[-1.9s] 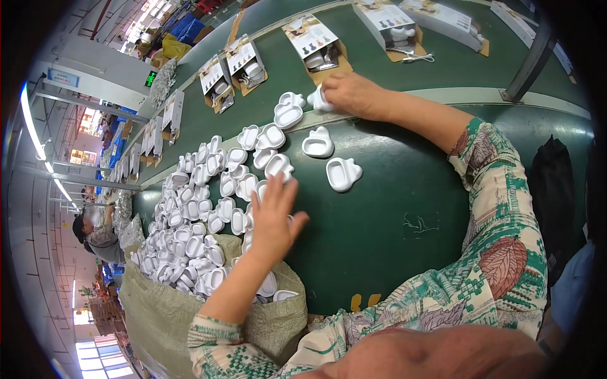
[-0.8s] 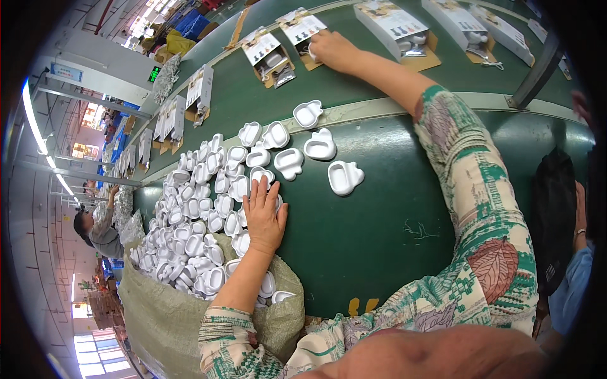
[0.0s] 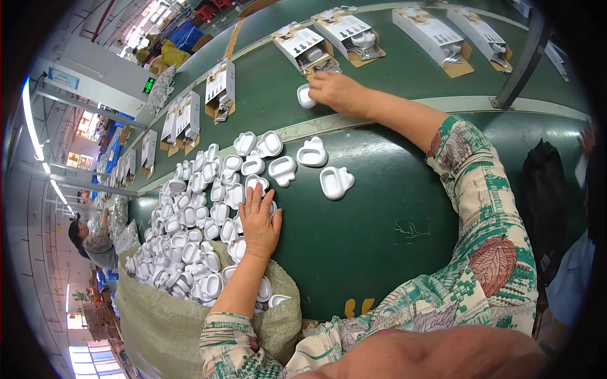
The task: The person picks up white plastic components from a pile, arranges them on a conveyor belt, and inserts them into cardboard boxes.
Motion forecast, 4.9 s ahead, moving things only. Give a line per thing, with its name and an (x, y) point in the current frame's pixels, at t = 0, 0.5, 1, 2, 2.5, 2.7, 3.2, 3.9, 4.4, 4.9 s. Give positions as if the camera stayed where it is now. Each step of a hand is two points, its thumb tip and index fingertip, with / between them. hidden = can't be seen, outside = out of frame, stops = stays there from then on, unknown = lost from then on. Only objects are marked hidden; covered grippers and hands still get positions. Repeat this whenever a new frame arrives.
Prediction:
white plastic component: (307, 96) (354, 46) hidden hidden hidden hidden hidden hidden hidden hidden
white plastic component: (336, 182) (336, 182) (313, 152) (324, 62) (359, 56) (359, 56) hidden hidden hidden hidden
white plastic component: (312, 153) (312, 153) (312, 153) (312, 153) (298, 130) (307, 97) (349, 80) hidden hidden hidden
white plastic component: (269, 144) (269, 144) (269, 144) (269, 144) (269, 144) (269, 144) (264, 149) (329, 66) hidden hidden
white plastic component: (282, 171) (282, 171) (282, 171) (282, 171) (282, 171) (282, 171) (282, 171) (282, 171) (284, 161) (304, 103)
right hand: (319, 100)/(317, 97) (337, 52)/(337, 48) (309, 185)/(299, 168) (328, 58)/(325, 53) (311, 134)/(307, 128) (319, 97)/(316, 94) (281, 152)/(277, 149) (334, 59)/(331, 54) (295, 168)/(289, 161) (319, 108)/(311, 105)

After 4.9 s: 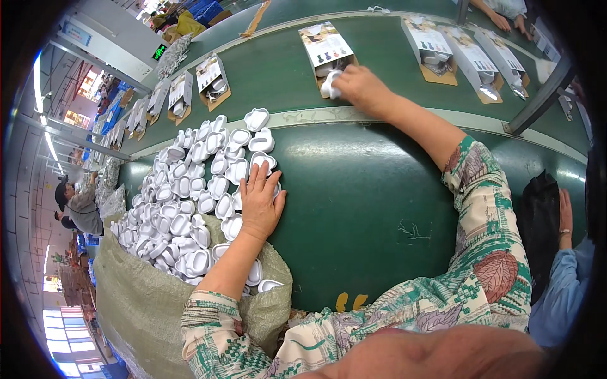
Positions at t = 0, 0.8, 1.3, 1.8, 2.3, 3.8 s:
white plastic component: (256, 119) (261, 112) (262, 118) (312, 75) (337, 64) hidden
white plastic component: (263, 162) (263, 162) (263, 162) (264, 164) (297, 111) hidden
right hand: (344, 93)/(337, 88) (273, 122)/(268, 117) (273, 122)/(268, 119) (318, 85)/(314, 82) (337, 62)/(334, 58) (381, 48)/(377, 44)

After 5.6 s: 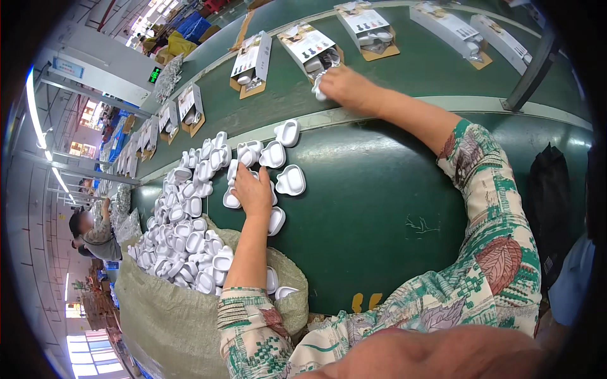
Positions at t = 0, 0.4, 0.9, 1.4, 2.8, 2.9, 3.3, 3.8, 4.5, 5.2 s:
white plastic component: (321, 87) (343, 59) hidden hidden hidden hidden hidden hidden hidden hidden
white plastic component: (287, 133) (287, 133) (286, 125) (300, 90) hidden hidden hidden hidden hidden hidden
white plastic component: (272, 154) (272, 154) (272, 154) (305, 125) (310, 129) (310, 129) (306, 128) (310, 60) hidden hidden
white plastic component: (249, 153) (249, 153) (249, 153) (292, 111) (284, 133) (284, 133) (284, 133) (284, 133) (284, 124) (312, 64)
left hand: (264, 169)/(240, 163) (263, 169)/(239, 163) (261, 170)/(238, 162) (298, 139)/(282, 120) (258, 167)/(244, 159) (258, 166)/(244, 158) unknown
right hand: (330, 96)/(326, 92) (346, 51)/(342, 47) (297, 137)/(295, 133) (305, 102)/(306, 97) (332, 62)/(330, 58) (333, 55)/(331, 50) (323, 127)/(320, 125) (321, 61)/(317, 56) (300, 131)/(298, 128) (312, 75)/(310, 70)

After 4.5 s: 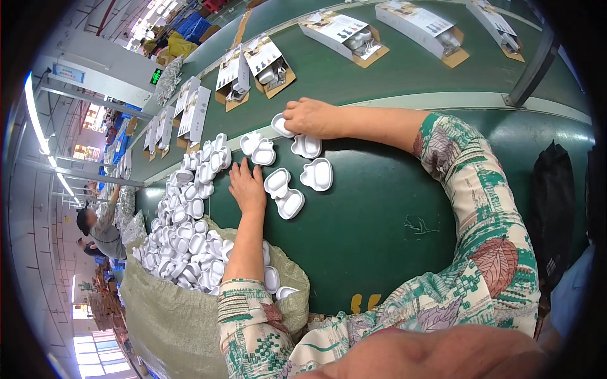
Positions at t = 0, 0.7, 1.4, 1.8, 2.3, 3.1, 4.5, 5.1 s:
white plastic component: (283, 124) (309, 62) hidden hidden hidden hidden hidden hidden
white plastic component: (306, 145) (306, 145) (302, 85) (339, 50) hidden hidden hidden hidden
white plastic component: (317, 174) (317, 174) (317, 174) (317, 174) (313, 153) (338, 79) hidden hidden
white plastic component: (251, 142) (251, 142) (251, 142) (251, 142) (251, 142) (293, 120) (317, 104) (333, 99)
white plastic component: hidden hidden hidden hidden hidden (272, 129) (269, 114) (269, 114)
white plastic component: hidden hidden hidden hidden hidden (271, 152) (278, 123) (307, 113)
white plastic component: (264, 154) (264, 154) (264, 154) (264, 154) (264, 154) (293, 156) (322, 153) (322, 153)
right hand: (298, 131)/(296, 128) (309, 74)/(307, 69) (313, 89)/(307, 87) (316, 86)/(312, 80) (330, 161)/(326, 157) (348, 80)/(345, 76) (406, 27)/(399, 9) (346, 105)/(343, 100)

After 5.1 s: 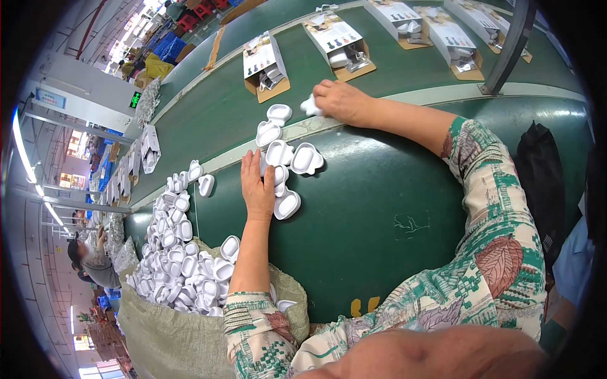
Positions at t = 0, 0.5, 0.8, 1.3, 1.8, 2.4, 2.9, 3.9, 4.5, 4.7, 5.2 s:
white plastic component: (312, 105) (378, 52) (401, 47) hidden hidden hidden hidden hidden hidden hidden hidden
white plastic component: (279, 114) (279, 114) (332, 95) (352, 49) hidden hidden hidden hidden hidden hidden hidden
white plastic component: (267, 134) (267, 134) (267, 134) (267, 134) (296, 108) (295, 106) (282, 110) (211, 118) (205, 109) (205, 109) hidden
white plastic component: (305, 159) (305, 159) (305, 159) (305, 159) (305, 159) (305, 159) (305, 159) (305, 159) (224, 199) (222, 195) (213, 176)
white plastic component: hidden hidden hidden hidden hidden hidden (201, 164) (199, 163) (200, 165) (200, 165) (181, 174)
left hand: (271, 167)/(258, 151) (266, 167)/(257, 153) (269, 168)/(258, 154) (270, 167)/(260, 153) (266, 169)/(256, 155) (187, 177)/(176, 176) (207, 172)/(200, 173) (201, 178)/(193, 172) (201, 179)/(194, 172) stops
right hand: (325, 110)/(321, 105) (379, 51)/(378, 41) (346, 97)/(343, 92) (352, 42)/(351, 38) (305, 118)/(303, 110) (299, 113)/(297, 111) (288, 116)/(287, 114) (243, 103)/(242, 102) (246, 203)/(239, 190) (242, 199)/(241, 188) (235, 177)/(237, 172)

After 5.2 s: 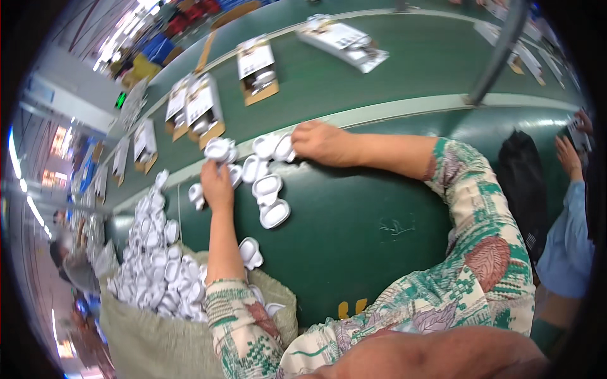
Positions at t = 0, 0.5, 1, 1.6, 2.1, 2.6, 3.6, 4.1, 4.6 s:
white plastic component: (285, 148) (280, 72) (317, 63) hidden hidden hidden hidden hidden hidden
white plastic component: (267, 146) (267, 146) (253, 151) (290, 87) (290, 87) hidden hidden hidden hidden
white plastic component: (226, 149) (222, 150) (222, 150) (222, 150) (239, 143) (249, 127) hidden hidden hidden
white plastic component: (216, 150) (215, 158) (205, 162) (205, 162) (205, 162) (205, 162) (254, 116) (293, 84) hidden
white plastic component: hidden (223, 165) (211, 171) (211, 171) (211, 171) (211, 171) (211, 171) (211, 171) (219, 160)
left hand: (225, 166)/(219, 162) (220, 174)/(213, 165) (216, 174)/(207, 169) (213, 176)/(203, 170) (222, 178)/(214, 166) (215, 183)/(206, 171) (232, 179)/(228, 162) (228, 186)/(226, 167) (204, 181)/(195, 163)
right hand: (302, 156)/(304, 151) (284, 72)/(283, 70) (265, 168)/(258, 156) (264, 124)/(258, 113) (258, 138)/(252, 131) (294, 112)/(290, 106) (271, 119)/(267, 112) (250, 141)/(241, 136) (240, 159)/(239, 156)

